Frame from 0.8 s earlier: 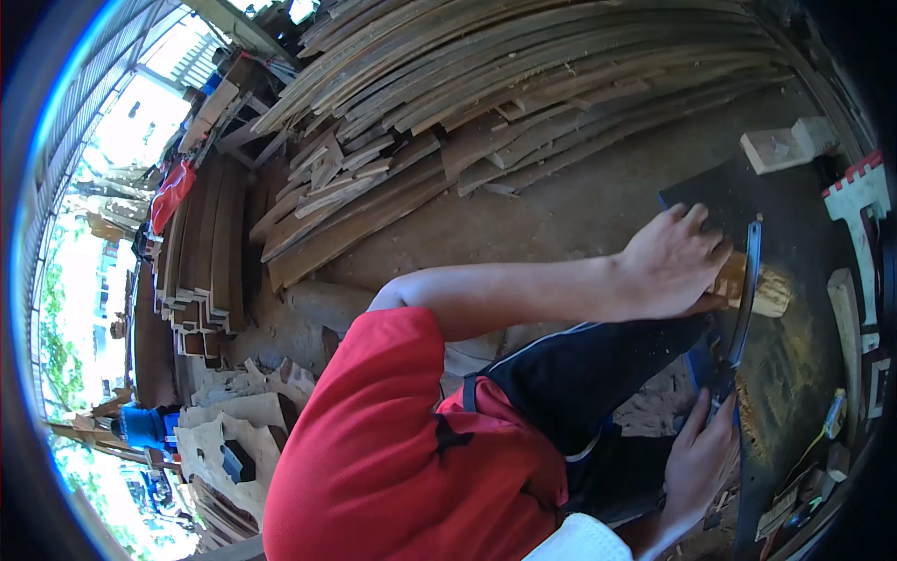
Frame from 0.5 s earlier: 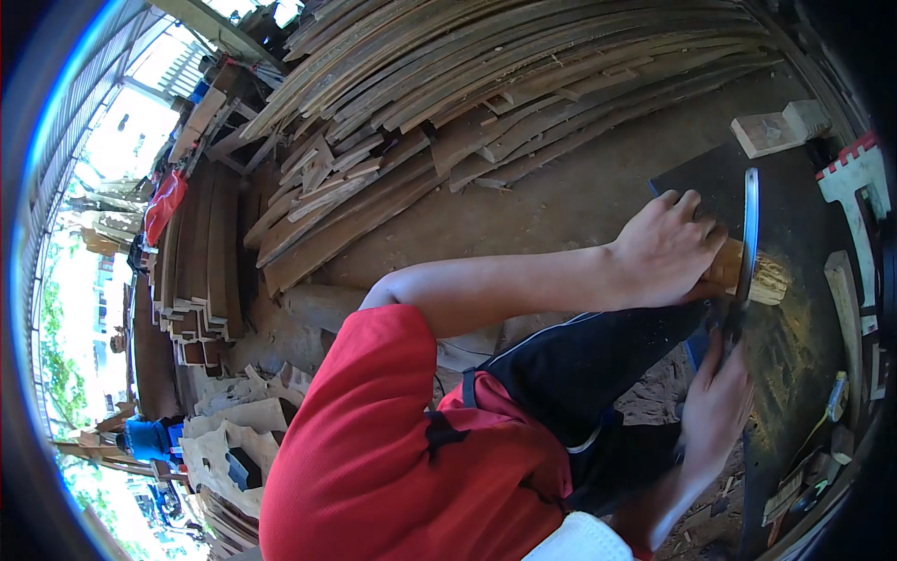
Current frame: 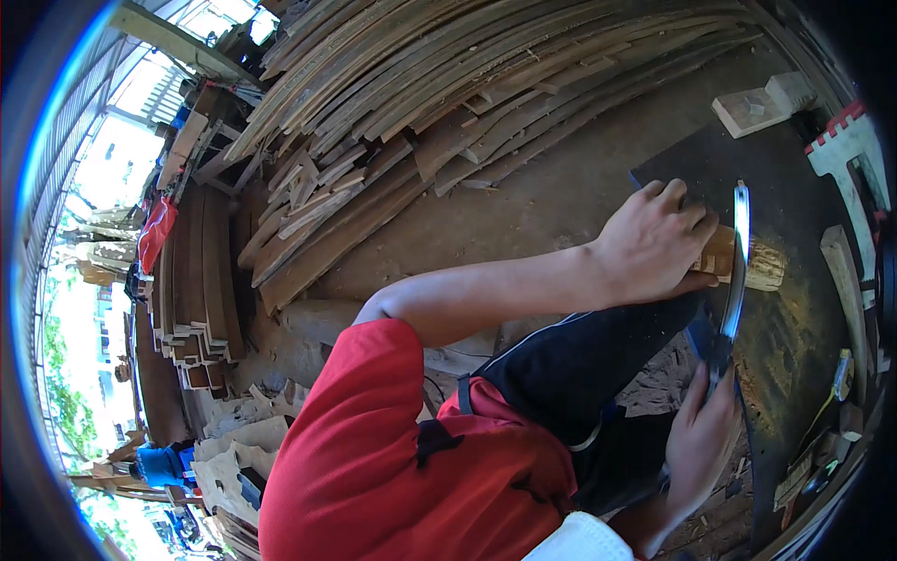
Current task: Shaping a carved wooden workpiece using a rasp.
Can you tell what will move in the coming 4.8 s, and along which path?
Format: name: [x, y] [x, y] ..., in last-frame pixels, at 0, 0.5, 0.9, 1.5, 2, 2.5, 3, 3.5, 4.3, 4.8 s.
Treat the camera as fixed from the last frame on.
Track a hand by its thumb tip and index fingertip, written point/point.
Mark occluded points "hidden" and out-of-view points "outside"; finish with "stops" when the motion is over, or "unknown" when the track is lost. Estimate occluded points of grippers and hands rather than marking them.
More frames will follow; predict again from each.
carved wooden workpiece: [734, 257] [739, 257] [737, 253] [736, 251] [745, 267] [745, 263] [747, 274] [793, 361] [809, 392] [808, 392]
long-bladed rasp with black handle: [734, 297] [741, 304] [739, 296] [740, 286] [753, 289] [753, 285] [746, 281] [801, 412] stops
left hand: [707, 283]/[706, 216] [710, 287]/[714, 220] [710, 277]/[708, 213] [711, 273]/[713, 209] [722, 285]/[718, 227] [722, 284]/[722, 227] [713, 286]/[729, 243] [774, 364]/[798, 313] [795, 394]/[818, 345] [796, 383]/[814, 338]
right hand: [711, 355]/[715, 357] [713, 359]/[714, 354] [715, 354]/[716, 349] [716, 350]/[717, 343] [727, 347]/[730, 349] [723, 352]/[728, 348] [716, 341]/[714, 349] [743, 460]/[745, 462] [755, 443]/[753, 458] [760, 443]/[751, 460]

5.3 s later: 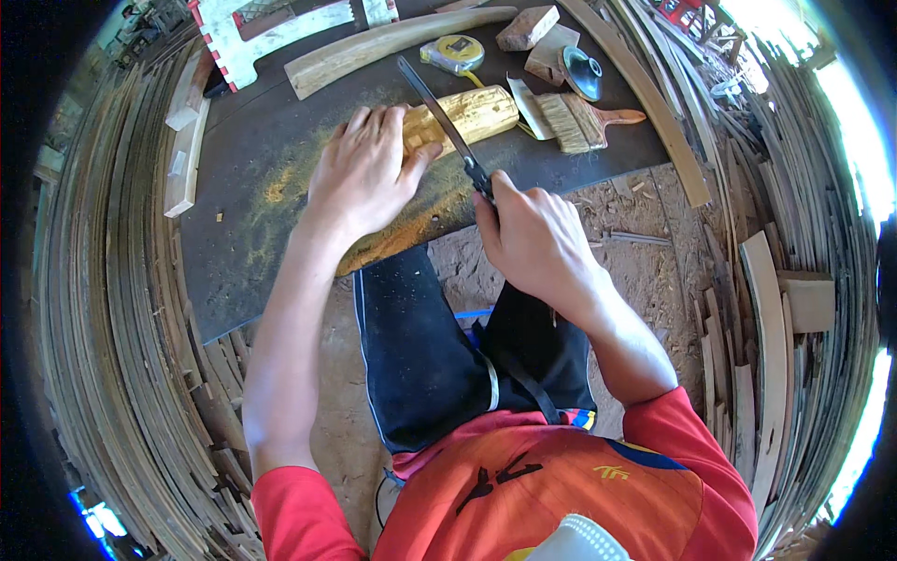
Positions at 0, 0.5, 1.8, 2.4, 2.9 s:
long-bladed rasp with black handle: [457, 143] [455, 146] [474, 160] [456, 134] [465, 149]

